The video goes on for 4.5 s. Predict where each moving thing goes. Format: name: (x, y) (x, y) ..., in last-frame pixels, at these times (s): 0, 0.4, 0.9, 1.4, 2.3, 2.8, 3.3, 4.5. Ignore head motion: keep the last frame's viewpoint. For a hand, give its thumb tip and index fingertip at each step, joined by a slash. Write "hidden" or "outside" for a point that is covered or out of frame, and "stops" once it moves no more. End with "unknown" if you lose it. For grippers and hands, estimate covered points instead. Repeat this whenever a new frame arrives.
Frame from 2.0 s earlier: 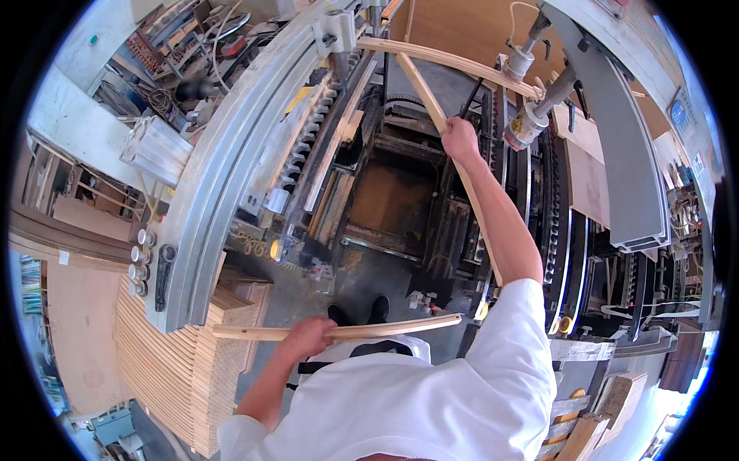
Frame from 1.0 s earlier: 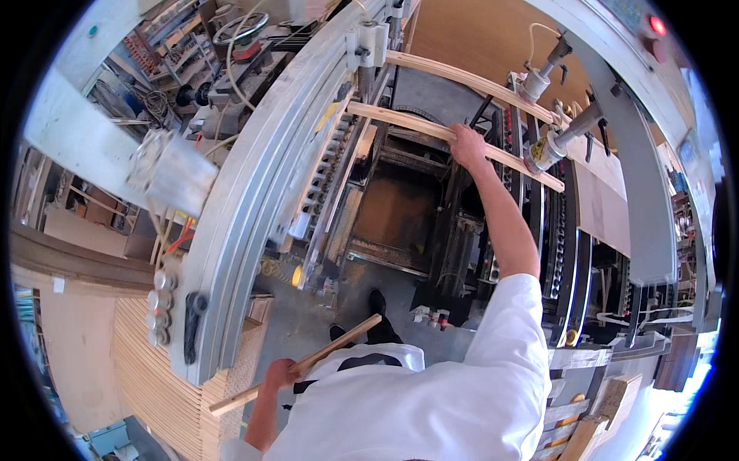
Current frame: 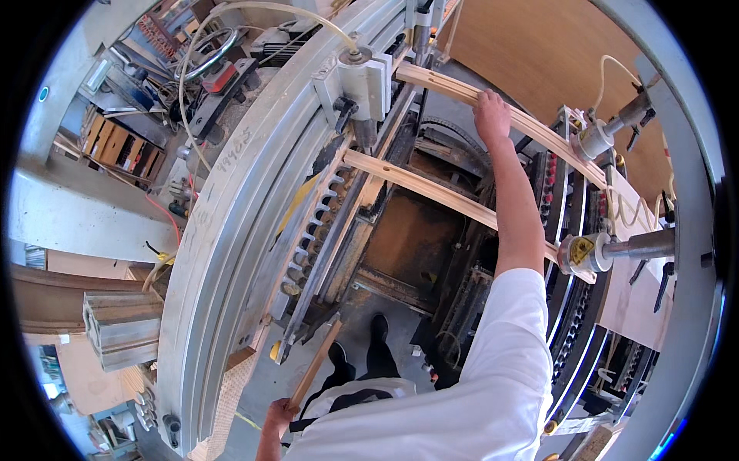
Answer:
curved wooden slat: (296, 400) (301, 404) (295, 405) (283, 389) (278, 405) (270, 424) outside (167, 395)
curved wooden slat: (473, 210) (473, 210) (473, 210) (494, 200) (490, 196) (490, 190) (486, 257) (486, 257)
left hand: (298, 411)/(297, 407) (303, 414)/(302, 408) (297, 412)/(293, 405) (286, 396)/(284, 390) (281, 414)/(276, 409) (274, 431)/(269, 424) outside (160, 393)/(160, 392)
right hand: (479, 107)/(481, 99) (475, 106)/(480, 97) (448, 97)/(459, 77) (484, 212)/(491, 195) (481, 199)/(482, 186) (477, 190)/(487, 175) outside unknown

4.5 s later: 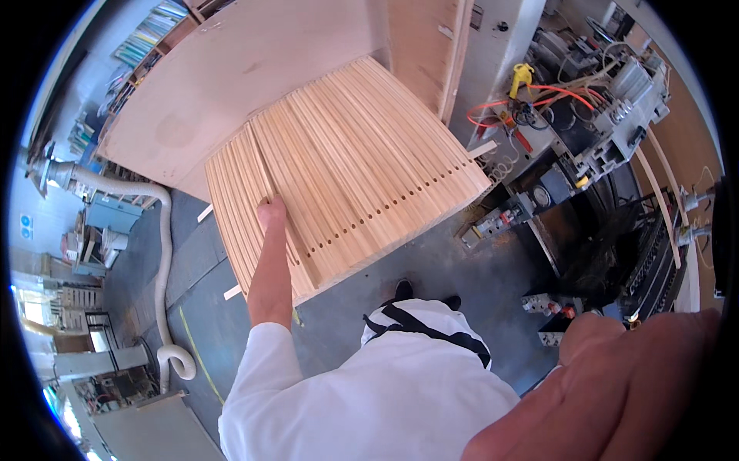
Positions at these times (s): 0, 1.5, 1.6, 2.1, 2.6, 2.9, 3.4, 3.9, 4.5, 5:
curved wooden slat: (662, 205) (662, 205) (662, 205) (656, 192) (623, 265) (597, 263) (510, 264) (474, 279) (268, 244) (272, 198)
curved wooden slat: hidden outside outside (618, 405) (668, 251) (661, 211) (661, 202) (661, 201) (667, 207) (667, 207)
left hand: (274, 196)/(268, 198) (625, 225)/(629, 220) (637, 224)/(640, 218) (646, 194)/(656, 185) (612, 274)/(618, 266) (576, 266)/(586, 257) (491, 278)/(491, 262) (453, 301)/(448, 282) (274, 250)/(273, 248) (267, 193)/(266, 199)

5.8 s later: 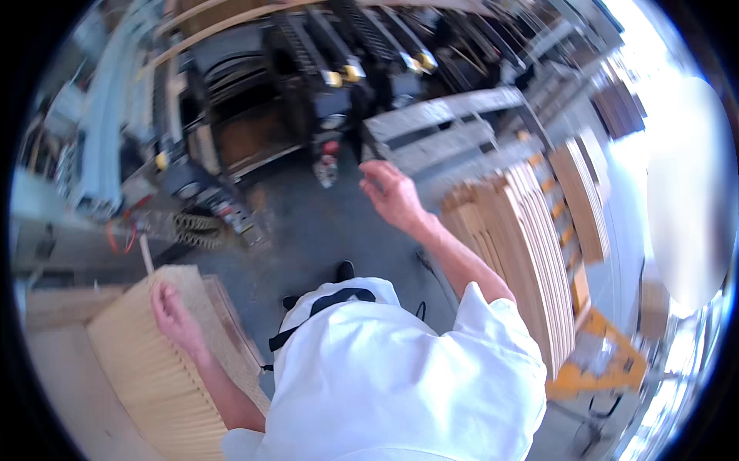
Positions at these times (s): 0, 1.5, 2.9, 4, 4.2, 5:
curved wooden slat: (231, 22) (228, 22) (209, 223) (236, 445) (222, 449) hidden
curved wooden slat: hidden (542, 220) (235, 28) (226, 23) stops
left hand: (167, 302)/(160, 294) (229, 37)/(224, 23) (227, 251)/(221, 257) (234, 441)/(238, 440) (219, 447)/(225, 450) (168, 415)/(166, 417)
right hand: (368, 186)/(367, 171) (535, 226)/(547, 209) (220, 38)/(216, 34) (171, 117)/(168, 111) (192, 185)/(188, 180) (293, 192)/(287, 182)

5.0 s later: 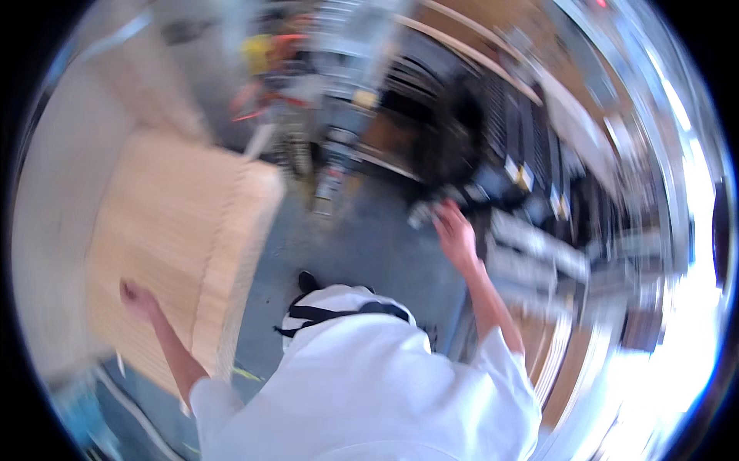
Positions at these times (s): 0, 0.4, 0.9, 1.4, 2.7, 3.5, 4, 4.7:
curved wooden slat: (476, 55) (476, 55) (476, 55) (460, 45) (402, 148) (286, 289) (155, 364) (138, 331)
curved wooden slat: hidden hidden (517, 397) (562, 351) (463, 52) (462, 47) (468, 50) (468, 50)
left hand: (133, 279)/(128, 278) (358, 191)/(359, 182) (444, 108)/(443, 101) (449, 54)/(450, 40) (379, 187)/(371, 171) (288, 332)/(283, 337) (159, 360)/(159, 362) (134, 325)/(131, 325)
right hand: (440, 224)/(441, 213) (539, 332)/(551, 328) (516, 408)/(521, 408) (557, 360)/(572, 350) (456, 51)/(458, 49) (445, 41)/(452, 37) (357, 108)/(355, 103) (383, 201)/(382, 196)

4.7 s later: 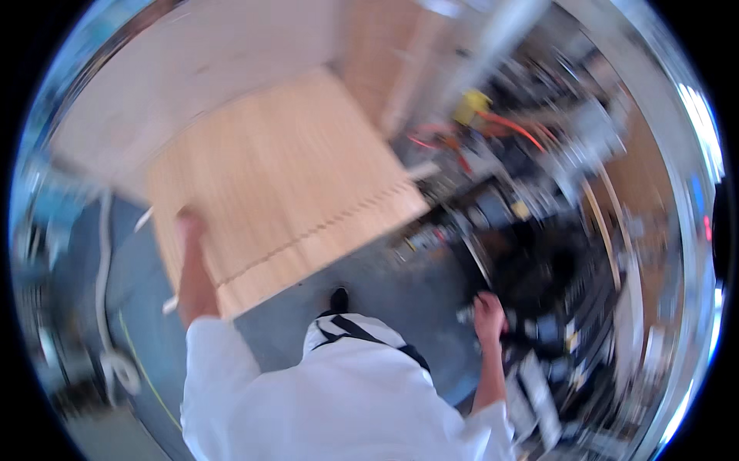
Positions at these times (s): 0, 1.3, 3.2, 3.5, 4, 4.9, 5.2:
curved wooden slat: (604, 234) (604, 234) (481, 266) (430, 280) (288, 271) (192, 216) hidden
curved wooden slat: hidden outside (596, 211) (598, 214) (605, 220) stops
left hand: (192, 209)/(189, 206) (564, 260)/(568, 257) (449, 282)/(448, 267) (401, 299)/(397, 285) (277, 289)/(274, 283) (191, 205)/(189, 206) (197, 190)/(191, 182)
right hand: (479, 301)/(481, 297) outside (592, 211)/(593, 210) (593, 212)/(595, 211) (578, 191)/(581, 186) (482, 280)/(485, 273) (493, 309)/(497, 303)

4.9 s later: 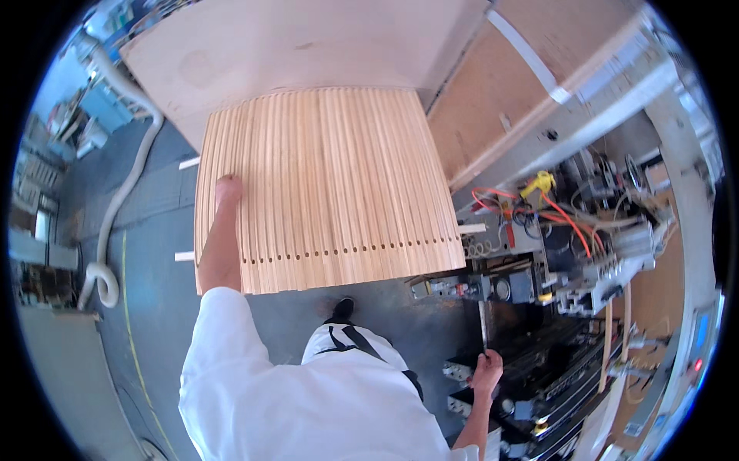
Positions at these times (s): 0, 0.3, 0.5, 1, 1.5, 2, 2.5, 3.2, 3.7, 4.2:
curved wooden slat: (607, 343) (607, 343) (607, 343) (607, 343) (607, 343) (609, 323) (562, 366) (540, 372) (499, 352) (370, 343)
curved wooden slat: hidden hidden hidden hidden outside outside (601, 388) (614, 333) stops
left hand: (237, 176)/(234, 175) (250, 166)/(246, 156) (363, 225)/(364, 214) (506, 402)/(510, 399) (568, 365)/(571, 363) (597, 320)/(608, 314) (545, 373)/(551, 372) (511, 373)/(519, 369) (459, 353)/(467, 337) (339, 353)/(333, 340)
right hand: (483, 357)/(487, 352) (482, 388)/(487, 383) (490, 443)/(499, 442) outside outside outside (586, 399)/(594, 392) (602, 324)/(604, 322) (601, 320)/(604, 319) (607, 309)/(614, 309)

